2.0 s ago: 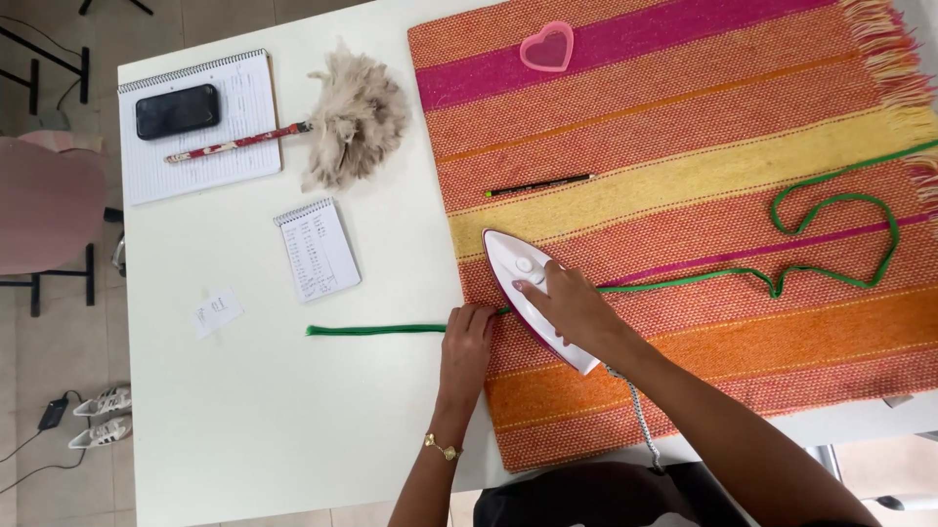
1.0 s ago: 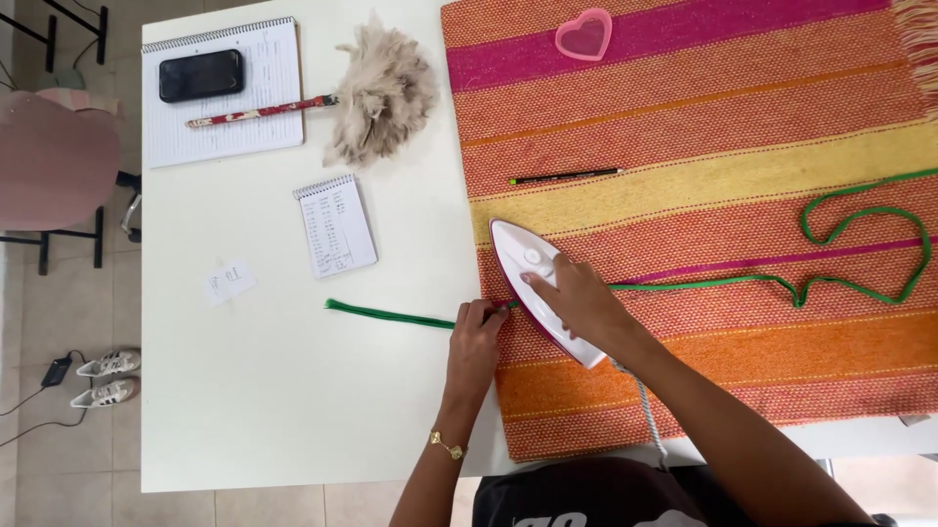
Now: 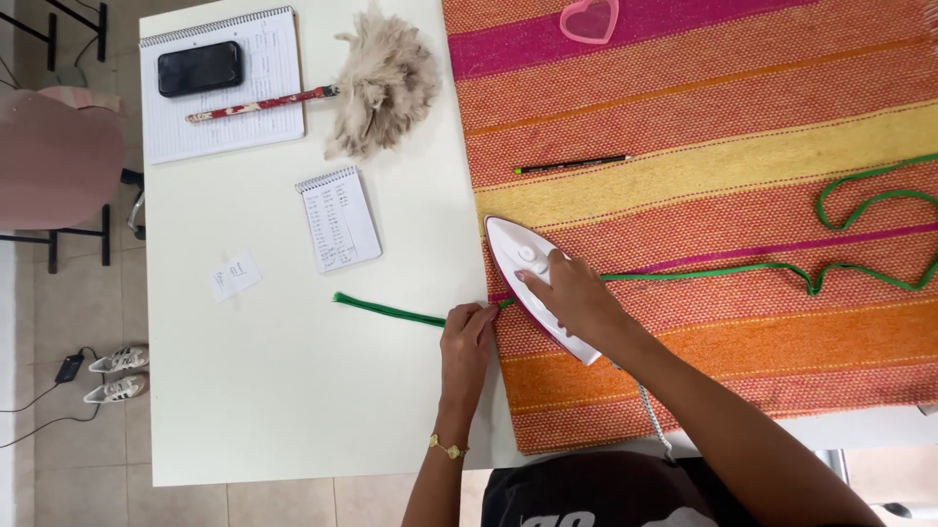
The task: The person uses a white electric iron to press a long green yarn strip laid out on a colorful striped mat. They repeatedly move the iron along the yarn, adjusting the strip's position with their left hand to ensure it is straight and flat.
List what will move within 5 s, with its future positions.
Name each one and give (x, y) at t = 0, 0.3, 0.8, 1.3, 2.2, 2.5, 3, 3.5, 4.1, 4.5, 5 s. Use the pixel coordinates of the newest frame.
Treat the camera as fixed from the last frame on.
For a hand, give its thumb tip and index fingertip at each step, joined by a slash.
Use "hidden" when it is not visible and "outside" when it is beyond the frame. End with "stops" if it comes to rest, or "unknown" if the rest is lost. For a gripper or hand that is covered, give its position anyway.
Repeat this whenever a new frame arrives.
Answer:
white electric iron: (539, 288) (535, 288) (524, 287) (519, 289) (517, 288) (517, 288) (517, 287) (513, 282) (523, 291) (620, 359) (644, 380)
right hand: (525, 272)/(551, 273) (515, 272)/(544, 276) (502, 271)/(531, 273) (498, 275)/(527, 271) (498, 275)/(527, 269) (501, 273)/(529, 268) (505, 272)/(530, 268) (495, 272)/(524, 267) (505, 286)/(532, 272) (613, 376)/(628, 345) (677, 284)/(669, 264)

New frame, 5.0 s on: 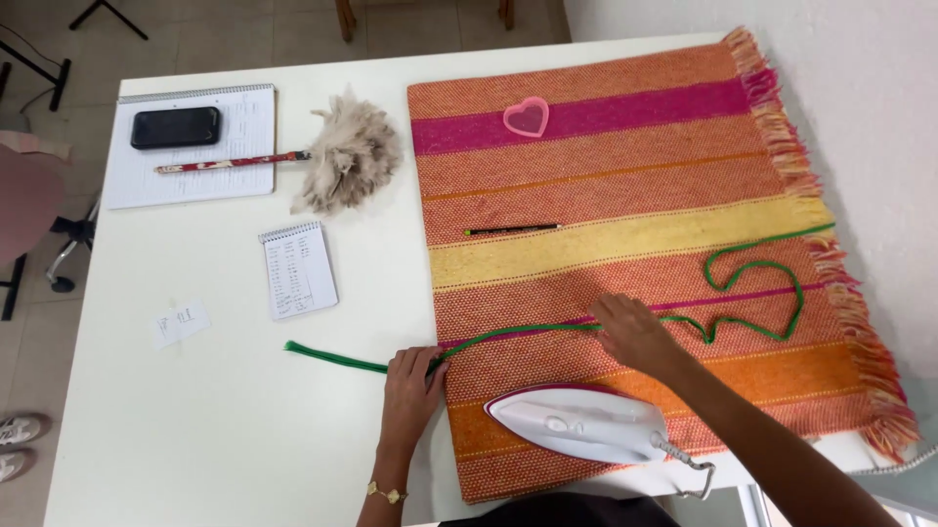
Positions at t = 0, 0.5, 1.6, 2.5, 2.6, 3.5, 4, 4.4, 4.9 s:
white electric iron: (577, 423) (577, 423) (577, 423) (592, 414) (616, 401) (614, 333) (607, 335) stops
long green yarn strip: (680, 318) (703, 311) (727, 308) stops
left hand: (446, 364)/(442, 352) (426, 366)/(424, 354) (524, 334)/(529, 331) (511, 340)/(525, 333) (514, 340)/(525, 332) (516, 333)/(514, 338) (506, 337)/(513, 341) (500, 337)/(503, 335) (495, 340)/(498, 339)
right hand: (602, 335)/(594, 316) (683, 311)/(679, 307) (551, 337)/(556, 333) (596, 435)/(602, 399) (616, 416)/(627, 383) (610, 347)/(621, 326) (602, 346)/(613, 326) stops

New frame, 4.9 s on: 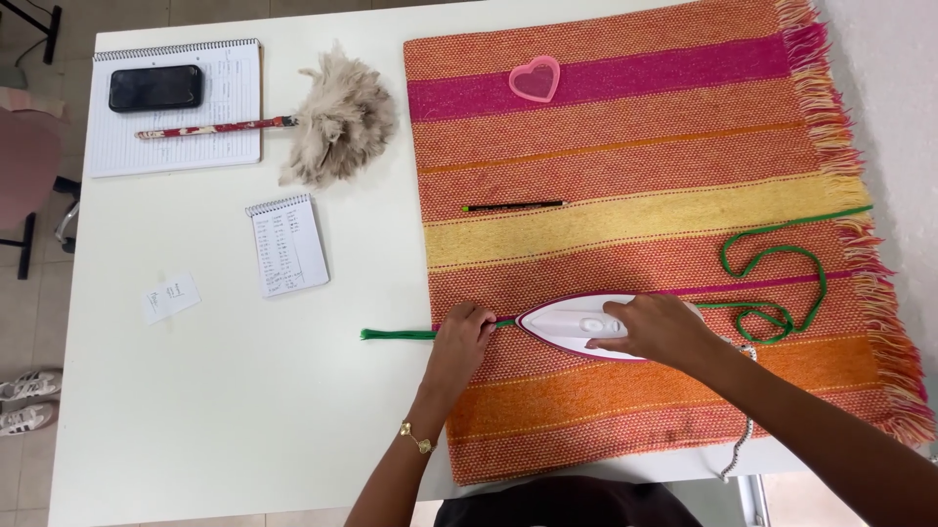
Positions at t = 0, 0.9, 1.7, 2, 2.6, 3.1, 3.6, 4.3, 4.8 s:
white electric iron: (604, 325) (603, 324) (588, 324) (588, 323) (582, 324) (574, 323) (572, 323) (557, 326) (556, 326)
left hand: (490, 326)/(493, 324) (489, 334)/(493, 331) (478, 334)/(482, 330) (471, 330)/(475, 331) (472, 338)/(476, 334) (464, 330)/(466, 329) (456, 340)/(462, 333) (456, 339)/(460, 336) (445, 336)/(445, 333)
right hand: (595, 341)/(610, 317) (597, 341)/(611, 317) (581, 341)/(593, 314) (580, 340)/(592, 313) (576, 342)/(586, 316) (566, 341)/(577, 315) (563, 341)/(576, 315) (548, 343)/(559, 318) (546, 344)/(558, 319)

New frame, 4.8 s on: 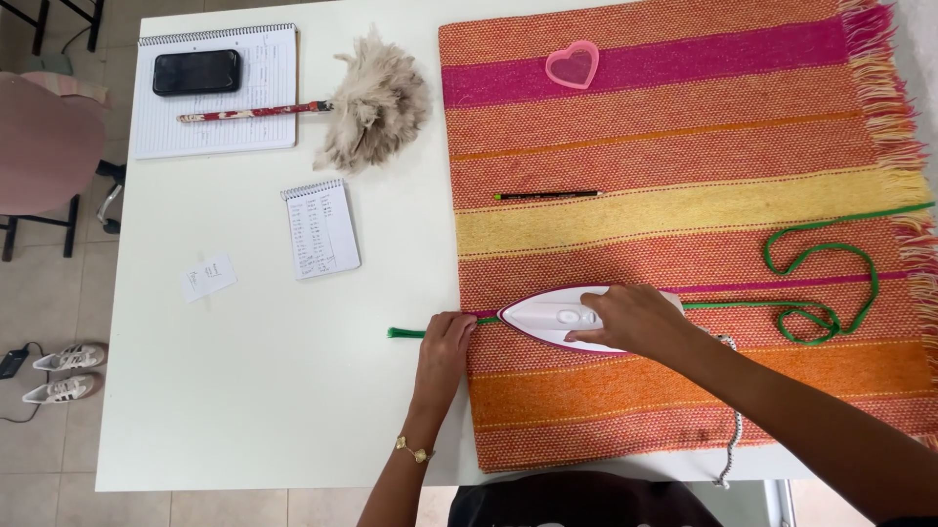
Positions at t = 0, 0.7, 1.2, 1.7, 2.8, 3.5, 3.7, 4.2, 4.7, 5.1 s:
white electric iron: (586, 318) (578, 317) (572, 316) (571, 316) (569, 318) (575, 321) (575, 321) (575, 321) (568, 323) (557, 333)
long green yarn strip: (788, 303) (787, 302) (785, 303) (785, 303) (786, 307) (773, 317) (774, 317) (770, 321) (763, 326) (756, 325)
left hand: (473, 323)/(474, 321) (473, 334)/(478, 328) (465, 328)/(467, 324) (459, 335)/(466, 334) stops
right hand: (576, 335)/(589, 311) (569, 337)/(580, 310) (561, 334)/(575, 310) (562, 333)/(575, 311) (555, 334)/(570, 308) (472, 471)/(464, 437) (462, 473)/(448, 438) (466, 453)/(446, 438) (574, 331)/(579, 292) (550, 335)/(562, 313)

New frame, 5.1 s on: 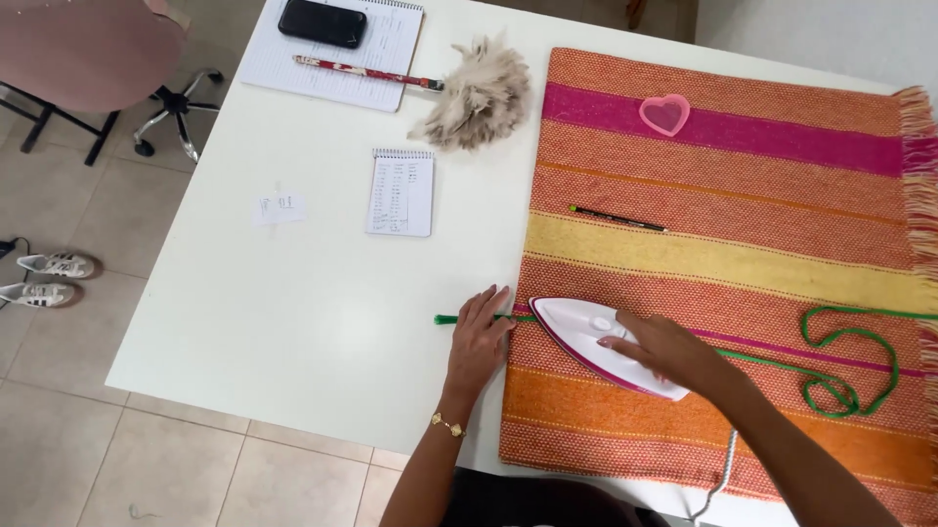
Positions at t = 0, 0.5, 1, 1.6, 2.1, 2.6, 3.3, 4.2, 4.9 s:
white electric iron: (608, 346) (572, 347) (558, 335) (554, 333) (552, 330) (590, 399) (610, 414) stops
long green yarn strip: (815, 373) (815, 372) (817, 371) (824, 371) (822, 369) (824, 367) (835, 365) stops
left hand: (509, 321)/(513, 326) (508, 320)/(513, 326) (509, 320)/(512, 326) (509, 320)/(511, 326) (509, 320)/(511, 327) (499, 323)/(514, 319) (519, 321)/(528, 302) (625, 337)/(628, 328) (624, 326)/(629, 323)
right hand: (606, 343)/(614, 329) (564, 333)/(588, 349) (552, 316)/(574, 331) (549, 310)/(571, 325) (549, 306)/(567, 320) (587, 407)/(606, 398) (729, 348)/(724, 341) (652, 340)/(656, 330) (649, 337)/(655, 335)

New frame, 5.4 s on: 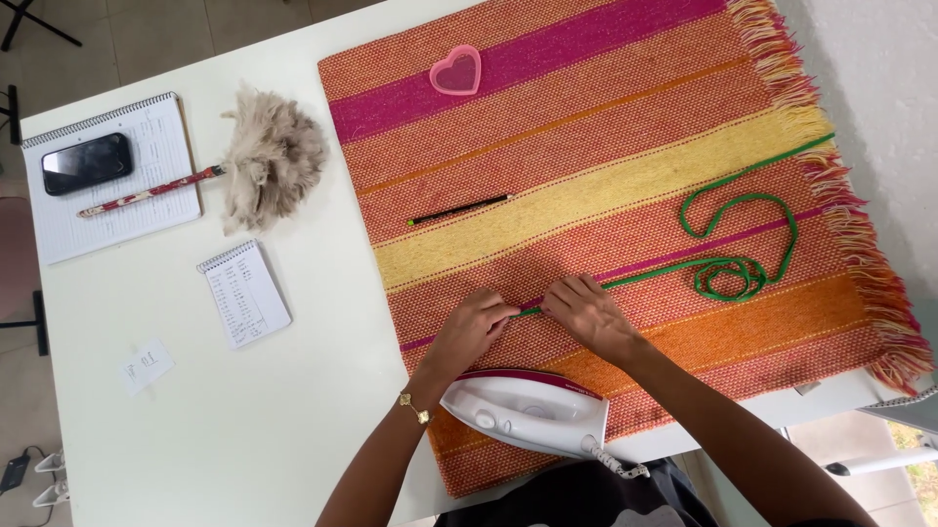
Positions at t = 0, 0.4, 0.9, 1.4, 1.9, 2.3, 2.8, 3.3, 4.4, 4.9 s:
white electric iron: (525, 413) (525, 413) (588, 410) (567, 306) (545, 306) (536, 308) (523, 306) stops
left hand: (508, 316)/(511, 315) (507, 320)/(513, 324) (492, 315)/(512, 315) (489, 321)/(496, 323) (490, 325)/(498, 323) (486, 325)/(495, 324) (478, 324)/(481, 321) (474, 335)/(474, 326) (463, 335)/(474, 323) (461, 334)/(473, 324)
right hand: (538, 312)/(546, 309) (540, 379)/(544, 364) (604, 440)/(602, 394) (558, 307)/(576, 307) (533, 305)/(555, 304) (524, 310)/(546, 308) (512, 308)/(535, 310) (520, 305)/(537, 297) (506, 304)/(534, 288) (501, 302)/(529, 290)

